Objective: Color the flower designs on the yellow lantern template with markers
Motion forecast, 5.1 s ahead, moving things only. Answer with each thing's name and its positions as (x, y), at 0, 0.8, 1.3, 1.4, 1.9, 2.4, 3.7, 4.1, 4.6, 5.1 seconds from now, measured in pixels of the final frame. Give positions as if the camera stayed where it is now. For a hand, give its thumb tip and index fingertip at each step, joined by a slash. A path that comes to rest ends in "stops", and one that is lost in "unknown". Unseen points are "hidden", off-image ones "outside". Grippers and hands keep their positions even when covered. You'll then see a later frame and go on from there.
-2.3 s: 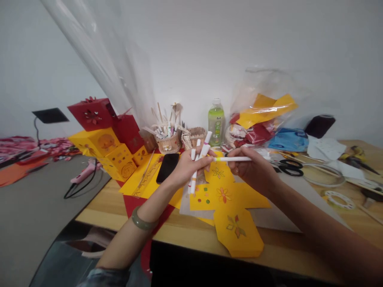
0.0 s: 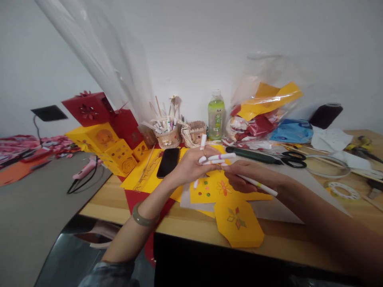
bunch of white markers: (206, 160) (211, 162) (194, 159) (195, 158) (199, 161) (195, 161) (193, 160) stops
white marker with yellow and pink bands: (254, 183) (251, 158) (268, 136) (254, 145) (249, 155) (240, 149) (232, 153) (233, 152) (241, 141) (244, 140)
left hand: (223, 168)/(222, 162) (223, 168)/(218, 169) (197, 167)/(195, 164) (202, 166)/(199, 165) (213, 166)/(209, 166) (210, 160)/(208, 162) (207, 158)/(203, 159) (207, 159)/(202, 159) (205, 155)/(200, 156) (207, 159)/(204, 156)
right hand: (222, 168)/(243, 186) (223, 156)/(227, 168) (249, 130)/(249, 140) (232, 142)/(237, 152) (226, 156)/(236, 164) (222, 152)/(229, 153) (217, 154)/(225, 156) (217, 153)/(225, 155) (222, 141)/(231, 144) (223, 138)/(232, 147)

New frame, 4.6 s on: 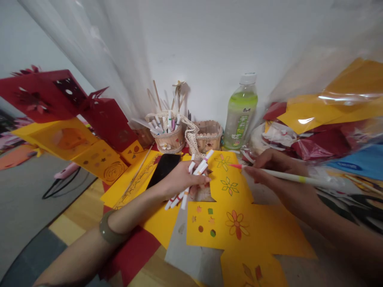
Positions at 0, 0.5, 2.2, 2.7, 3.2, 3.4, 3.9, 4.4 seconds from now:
bunch of white markers: (191, 179) (190, 187) (187, 181) (187, 181) (187, 183) (187, 183) (187, 186) (187, 190)
white marker with yellow and pink bands: (282, 175) (302, 191) (272, 183) (284, 193) (294, 201) (297, 203) (297, 198) (243, 184)
small white marker cap: hidden (206, 184) (242, 204) hidden hidden hidden (252, 192) (213, 185)
left hand: (213, 180)/(205, 178) (214, 194)/(211, 185) (209, 180)/(203, 178) (207, 182)/(202, 181) (207, 182)/(202, 181) (207, 182)/(202, 181) (211, 186)/(205, 183) (216, 196)/(209, 187)
right hand: (245, 166)/(260, 173) (252, 172)/(267, 192) (242, 171)/(261, 191) unknown

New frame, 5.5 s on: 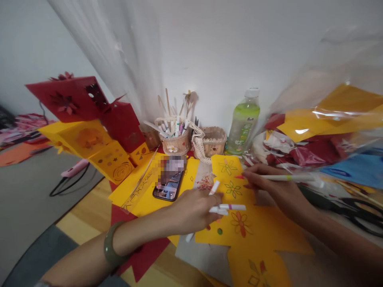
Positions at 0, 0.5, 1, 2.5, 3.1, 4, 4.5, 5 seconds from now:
bunch of white markers: (214, 207) (215, 209) (215, 210) (215, 210) (215, 210) (215, 211) (214, 208) (203, 187)
white marker with yellow and pink bands: (275, 178) (273, 192) (271, 192) (270, 192) (271, 192) (270, 192) (273, 192) (292, 189)
small white marker cap: (222, 212) (221, 213) (221, 214) (221, 215) (222, 214) (222, 215) (221, 213) (217, 187)
left hand: (221, 215)/(226, 201) (220, 216)/(226, 201) (220, 215)/(225, 201) (220, 216)/(226, 202) (220, 218)/(227, 202) (220, 217)/(227, 202) (219, 213)/(226, 204) (222, 192)/(211, 191)
right hand: (246, 170)/(247, 179) (243, 186)/(256, 193) (242, 186)/(254, 193) (242, 185)/(254, 192) (242, 185)/(255, 192) (241, 185)/(253, 192) (243, 183)/(256, 191) (265, 174)/(265, 189)

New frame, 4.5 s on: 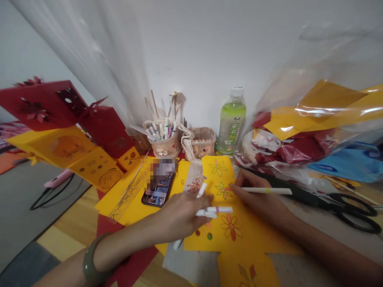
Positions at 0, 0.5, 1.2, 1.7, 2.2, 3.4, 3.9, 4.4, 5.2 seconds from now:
bunch of white markers: (203, 210) (190, 190) (194, 202) (193, 200) (176, 190) (173, 182) (175, 184) (180, 171) (180, 171)
white marker with yellow and pink bands: (260, 191) (274, 188) (256, 201) (251, 196) (208, 194) (184, 189) (198, 193) hidden hidden
white marker with red bands: hidden hidden hidden hidden (169, 198) (165, 192) (169, 191) (171, 180) (221, 178)
small white marker cap: (211, 215) (204, 189) (212, 204) (211, 203) hidden hidden hidden hidden hidden
left hand: (208, 216)/(215, 206) (208, 195)/(198, 194) (216, 211)/(203, 206) (215, 208)/(206, 205) (188, 167)/(192, 164) (184, 165)/(183, 150) (183, 167)/(184, 156) (171, 151)/(182, 146) (199, 191)/(198, 196)
right hand: (231, 183)/(243, 191) (248, 174)/(249, 190) (231, 188)/(235, 206) (226, 183)/(230, 203) (207, 185)/(195, 181) (189, 202)/(189, 193) (202, 205)/(201, 199) (186, 185)/(185, 188) (198, 170)/(205, 190)

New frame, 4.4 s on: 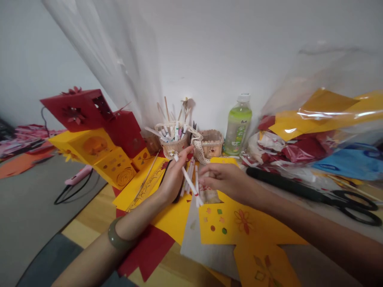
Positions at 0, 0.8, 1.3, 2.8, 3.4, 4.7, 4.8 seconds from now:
white marker with red bands: (187, 177) (235, 173) (232, 174) (345, 206) (262, 170) (261, 184) (262, 183)
left hand: (187, 151)/(195, 147) (214, 186)/(213, 190) (215, 187)/(216, 185) (225, 202)/(223, 196) stops
right hand: (200, 182)/(199, 185) (215, 166)/(222, 183) (217, 173)/(220, 177) (320, 182)/(309, 194) (238, 164)/(247, 177) (234, 182)/(246, 186) (234, 182)/(247, 185)

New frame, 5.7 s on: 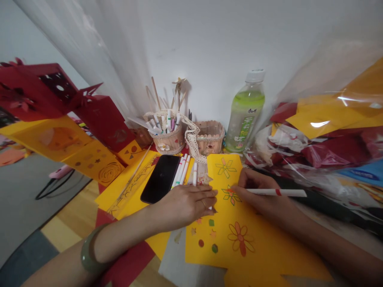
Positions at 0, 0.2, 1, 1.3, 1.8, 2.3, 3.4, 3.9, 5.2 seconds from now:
yellow paper lantern template: (245, 242) (245, 242) (245, 242) (245, 242) (245, 242) (245, 242) (249, 256) (243, 273) (243, 273)
white marker with red bands: (269, 192) (267, 193) (265, 193) (269, 194) (268, 194) (270, 193) (280, 179) (268, 182) (270, 190)
left hand: (216, 215)/(218, 202) (216, 214)/(217, 203) (216, 215)/(217, 202) (215, 215)/(217, 202) (216, 214)/(217, 201) (215, 215)/(217, 202) (216, 229)/(220, 217) (215, 210)/(214, 199) (212, 211)/(214, 199)
right hand: (233, 188)/(249, 194) (233, 188)/(247, 193) (232, 187)/(245, 193) (233, 188)/(247, 193) (235, 189)/(249, 194) (234, 188)/(248, 193) (239, 168)/(253, 176) (231, 174)/(245, 188) (237, 186)/(250, 192)

